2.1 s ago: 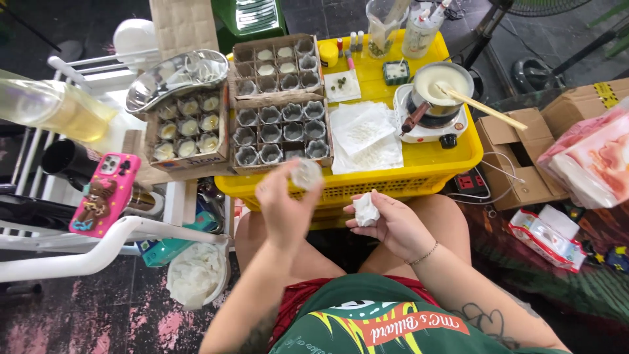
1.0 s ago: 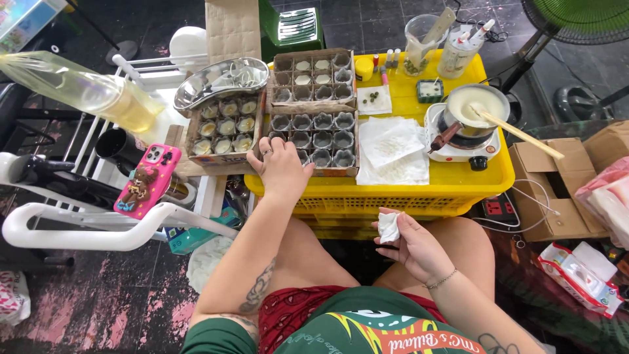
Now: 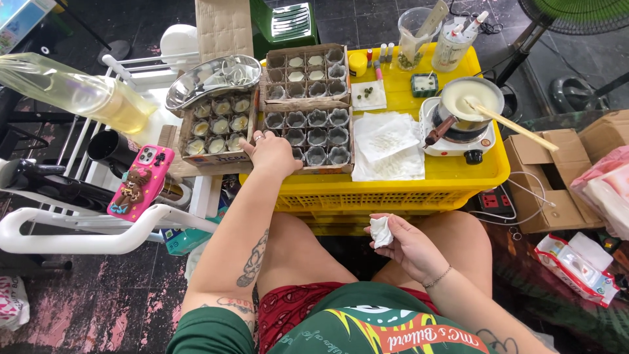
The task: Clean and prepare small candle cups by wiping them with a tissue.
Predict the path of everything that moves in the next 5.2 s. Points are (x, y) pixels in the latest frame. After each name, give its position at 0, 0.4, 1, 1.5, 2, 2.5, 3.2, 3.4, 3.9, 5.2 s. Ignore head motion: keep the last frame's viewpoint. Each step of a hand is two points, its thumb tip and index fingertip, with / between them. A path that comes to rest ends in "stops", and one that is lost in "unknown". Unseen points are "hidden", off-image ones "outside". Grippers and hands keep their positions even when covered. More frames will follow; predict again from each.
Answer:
small clear scalloped candle cup: hidden hidden (326, 158) (370, 194) (382, 216) (383, 233) (371, 221) (374, 222) (387, 228) (397, 235)
crumpled white tissue: (380, 232) (383, 235) (390, 225) (430, 256) (448, 265) (425, 274) (417, 225) (414, 234) (410, 224) (409, 248)
left hand: (301, 167)/(280, 151) (304, 166)/(284, 149) (321, 167)/(312, 149) (356, 200)/(371, 171) (387, 236)/(380, 194) (384, 252)/(381, 222) (373, 242)/(366, 203) (372, 240)/(368, 202) (394, 250)/(385, 207) (400, 249)/(396, 219)
right hand: (392, 218)/(375, 219) (395, 220)/(376, 221) (405, 212)/(383, 210) (441, 225)/(423, 242) (463, 229)/(451, 256) (439, 248)/(420, 264) (446, 210)/(424, 206) (418, 223)/(409, 206) (421, 205)/(406, 202) (410, 223)/(391, 221)

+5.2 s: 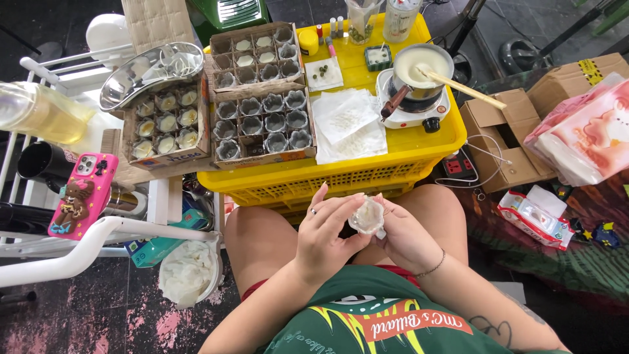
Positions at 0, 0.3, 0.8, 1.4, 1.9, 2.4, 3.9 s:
small clear scalloped candle cup: (366, 215) (363, 214) (358, 208) (356, 209) (368, 212) (423, 192) (433, 185)
crumpled white tissue: (380, 226) (388, 227) (378, 202) (381, 216) (387, 210) (445, 187) (452, 183)
left hand: (369, 230)/(361, 200) (375, 228)/(357, 195) (367, 225)/(350, 192) (365, 231)/(346, 192) (371, 234)/(345, 172) (426, 216)/(405, 141) (382, 92)/(395, 79)
right hand: (378, 202)/(360, 202) (390, 196)/(364, 201) (385, 197)/(371, 188) (389, 209)/(377, 202) (404, 196)/(391, 198) (434, 213)/(434, 189) (453, 191)/(446, 179)

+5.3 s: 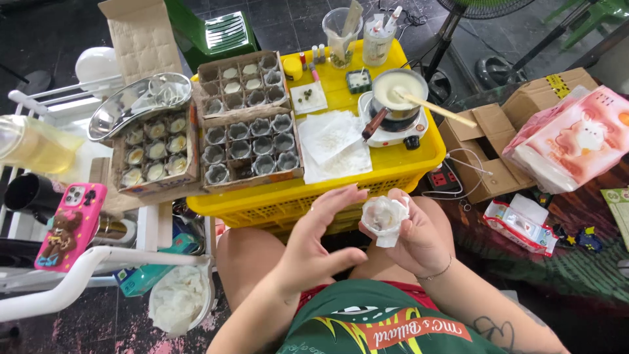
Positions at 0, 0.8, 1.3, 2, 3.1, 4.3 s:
small clear scalloped candle cup: (381, 215) (348, 242) (350, 229) (324, 222) (327, 225) (331, 224)
crumpled white tissue: (391, 232) (366, 217) (367, 218) (366, 279) (354, 273) (397, 245)
left hand: (360, 257)/(357, 192) (355, 259)/(327, 211) (356, 249)/(322, 204) (341, 231)/(288, 203) (345, 234)/(304, 200) (347, 232)/(306, 200)
right hand: (410, 221)/(394, 201) (390, 200)/(369, 204) (369, 232)/(350, 209) (373, 270)/(361, 272) (362, 268)/(355, 266) (394, 231)/(381, 247)

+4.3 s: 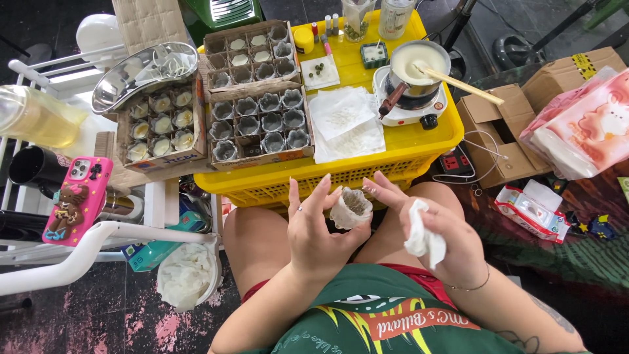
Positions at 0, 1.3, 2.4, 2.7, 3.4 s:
small clear scalloped candle cup: (351, 208) (337, 212) (355, 220) (367, 215) (351, 201)
crumpled white tissue: (423, 234) hidden (426, 184) (398, 192) (376, 224)
left hand: (366, 218)/(328, 183) (351, 219)/(307, 182) (365, 241)/(312, 185) (378, 236)/(333, 185) (361, 217)/(333, 180)
right hand: (420, 220)/(405, 236) (410, 140)/(414, 138) (447, 172)/(429, 163) (408, 200)/(402, 175) (386, 229)/(379, 215)

